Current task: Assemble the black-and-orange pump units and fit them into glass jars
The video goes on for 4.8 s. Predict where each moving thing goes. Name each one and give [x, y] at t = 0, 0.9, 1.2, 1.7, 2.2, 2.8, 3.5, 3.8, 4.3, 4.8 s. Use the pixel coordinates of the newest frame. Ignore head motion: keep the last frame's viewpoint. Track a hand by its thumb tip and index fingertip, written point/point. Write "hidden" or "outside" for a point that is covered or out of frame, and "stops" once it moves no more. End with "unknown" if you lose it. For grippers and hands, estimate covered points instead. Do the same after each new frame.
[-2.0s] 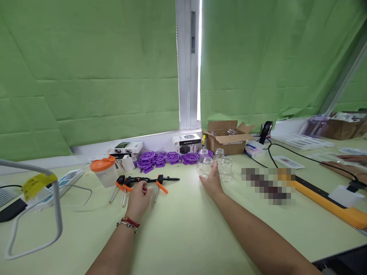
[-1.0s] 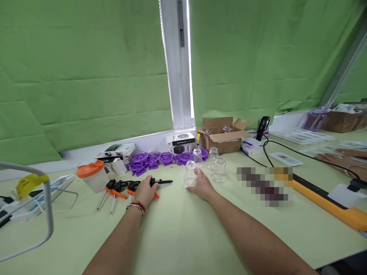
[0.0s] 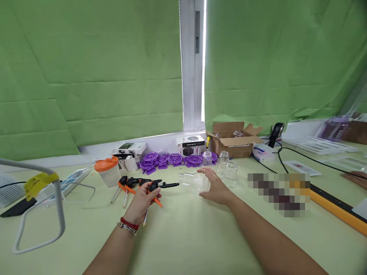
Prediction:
clear glass jar: [195, 183] [189, 192] [188, 193] [186, 195] [186, 195] [186, 194] [187, 195] stops
black-and-orange pump unit: [154, 187] [163, 192] [163, 193] stops
left hand: [162, 188]/[157, 186] [170, 195]/[168, 190] [172, 196]/[169, 192] [173, 196]/[168, 192] [173, 199]/[168, 193] [172, 198]/[169, 191] [174, 200]/[170, 192] [174, 200]/[170, 193] [175, 201]/[171, 194] [173, 197]/[170, 192]
right hand: [202, 193]/[198, 173] [198, 205]/[191, 180] [195, 208]/[188, 182] [194, 210]/[187, 183] [194, 212]/[187, 183] [193, 206]/[191, 178] [194, 186]/[194, 177] [195, 184]/[192, 180] [197, 179]/[192, 186] [197, 179]/[191, 186]

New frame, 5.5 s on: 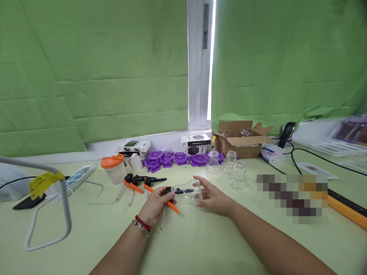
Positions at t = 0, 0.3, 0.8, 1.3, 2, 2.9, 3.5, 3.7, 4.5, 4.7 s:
right hand: [198, 204]/[194, 178] [198, 202]/[195, 179] [199, 191]/[194, 187] [200, 191]/[196, 178] [200, 193]/[194, 184] [199, 202]/[197, 175] [200, 198]/[194, 180] [200, 194]/[194, 182] [202, 185]/[195, 187] [201, 200]/[198, 174]

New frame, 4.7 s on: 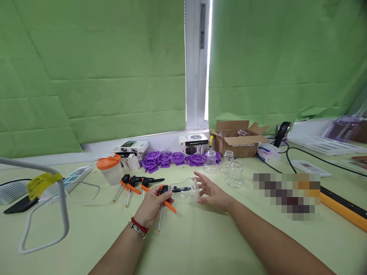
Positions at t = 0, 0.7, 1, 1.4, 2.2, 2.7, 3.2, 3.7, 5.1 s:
right hand: [198, 200]/[195, 174] [200, 184]/[193, 191] [201, 182]/[192, 190] [199, 196]/[194, 174] [198, 189]/[191, 181] [199, 183]/[193, 188] [202, 182]/[193, 181] [198, 201]/[193, 177] [197, 206]/[193, 178]

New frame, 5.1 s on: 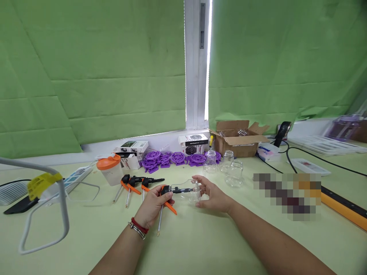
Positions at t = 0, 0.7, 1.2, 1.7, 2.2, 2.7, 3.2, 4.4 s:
right hand: [197, 206]/[193, 178] [197, 195]/[191, 183] [196, 191]/[193, 190] [197, 190]/[192, 187] [197, 193]/[191, 182] [197, 190]/[192, 187] [196, 188]/[192, 188] [196, 191]/[193, 186]

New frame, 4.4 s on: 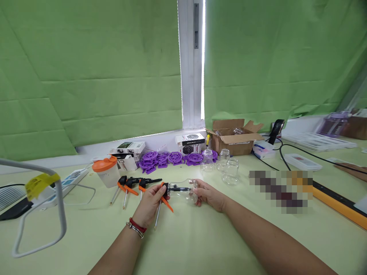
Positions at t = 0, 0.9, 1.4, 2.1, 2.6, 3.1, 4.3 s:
clear glass jar: [184, 190] [196, 177] [191, 174] [188, 171] stops
black-and-orange pump unit: [165, 189] [187, 163] [186, 159] [189, 158] stops
clear glass jar: [230, 171] [230, 171] [230, 171] [230, 171] [230, 171] [230, 170] [200, 181]
black-and-orange pump unit: [143, 183] [143, 183] [141, 184] [144, 188] [151, 191] [152, 192] [156, 187]
left hand: [167, 188]/[169, 189] [143, 184]/[139, 183] [144, 189]/[141, 185] [149, 196]/[146, 180] [158, 191]/[155, 185] [158, 192]/[154, 185] [160, 185]/[158, 179]
right hand: [193, 190]/[190, 186] [193, 187]/[200, 172] [189, 180]/[198, 169] [185, 177]/[197, 167] [196, 186]/[200, 173] [219, 173]/[240, 165] [209, 190]/[205, 173]

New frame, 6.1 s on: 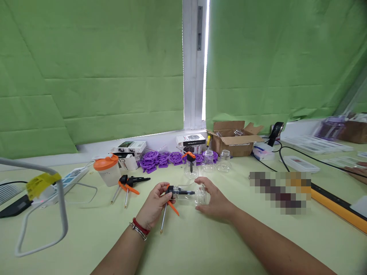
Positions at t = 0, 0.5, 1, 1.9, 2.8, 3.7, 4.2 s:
left hand: [174, 192]/[171, 186] [176, 196]/[176, 194] [176, 196]/[176, 195] [179, 200]/[180, 196] [173, 193]/[175, 195] [178, 197]/[177, 196] [172, 192]/[174, 192]
right hand: [200, 207]/[196, 184] [200, 208]/[196, 182] [198, 201]/[198, 182] [201, 187]/[197, 191] [201, 201]/[198, 176] [204, 183]/[199, 191] [202, 201]/[199, 175]

